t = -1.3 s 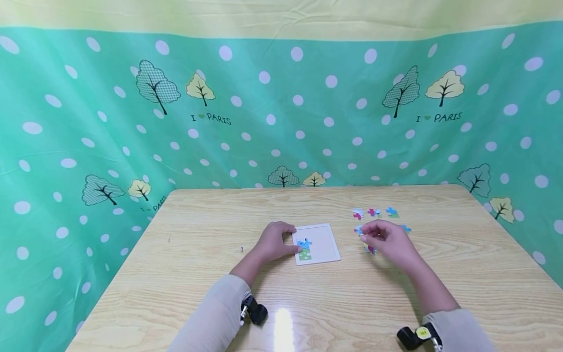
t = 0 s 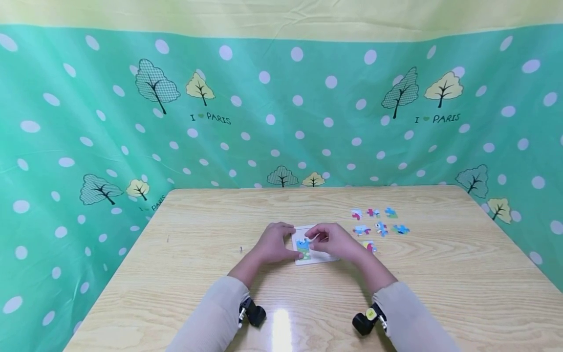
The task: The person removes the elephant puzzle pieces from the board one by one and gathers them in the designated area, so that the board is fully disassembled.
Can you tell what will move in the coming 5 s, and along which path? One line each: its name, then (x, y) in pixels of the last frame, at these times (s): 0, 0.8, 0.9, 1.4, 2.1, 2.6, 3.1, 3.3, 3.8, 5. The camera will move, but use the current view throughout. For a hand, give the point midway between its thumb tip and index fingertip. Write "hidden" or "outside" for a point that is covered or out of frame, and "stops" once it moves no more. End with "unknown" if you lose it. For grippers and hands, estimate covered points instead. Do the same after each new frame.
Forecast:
blue elephant puzzle piece: (303, 244) (303, 246) (303, 246) (303, 244) (303, 239) (311, 237) (319, 238) (323, 239) (334, 241) (372, 240)
right hand: (306, 243) (303, 246) (304, 247) (304, 245) (305, 237) (312, 235) (321, 235) (325, 236) (337, 239) (375, 238)

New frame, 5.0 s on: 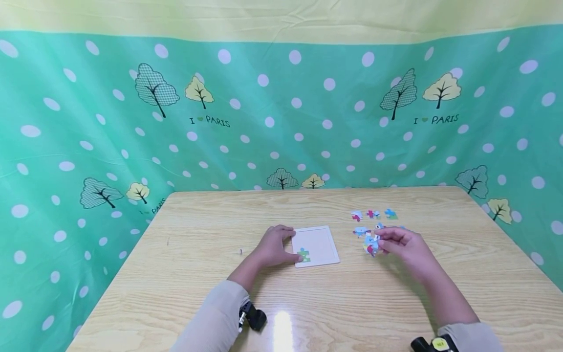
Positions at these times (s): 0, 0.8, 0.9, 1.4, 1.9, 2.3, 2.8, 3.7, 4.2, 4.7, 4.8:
blue elephant puzzle piece: (372, 242) (388, 240) (389, 241) (393, 246) stops
right hand: (375, 239) (389, 241) (390, 243) (393, 248) (391, 247) (386, 238) (373, 234) (342, 242) (316, 250) (301, 255) (301, 255)

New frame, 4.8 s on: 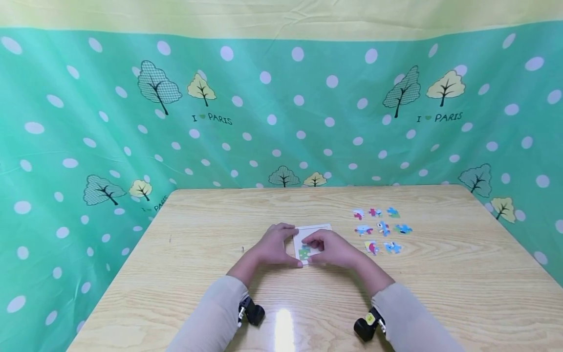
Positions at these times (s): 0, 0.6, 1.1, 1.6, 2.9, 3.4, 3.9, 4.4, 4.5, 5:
green corner puzzle piece: (304, 253) (304, 254) (304, 253) (307, 252) (343, 247) (355, 247) (372, 247) (385, 246) (389, 246) hidden
left hand: (297, 248) (298, 249) (298, 249) (297, 249) (296, 248) (294, 247) (288, 241) (282, 242) (280, 243) unknown
right hand: (303, 253) (302, 256) (302, 255) (307, 249) (343, 243) (355, 243) (372, 243) (387, 240) (390, 239) unknown

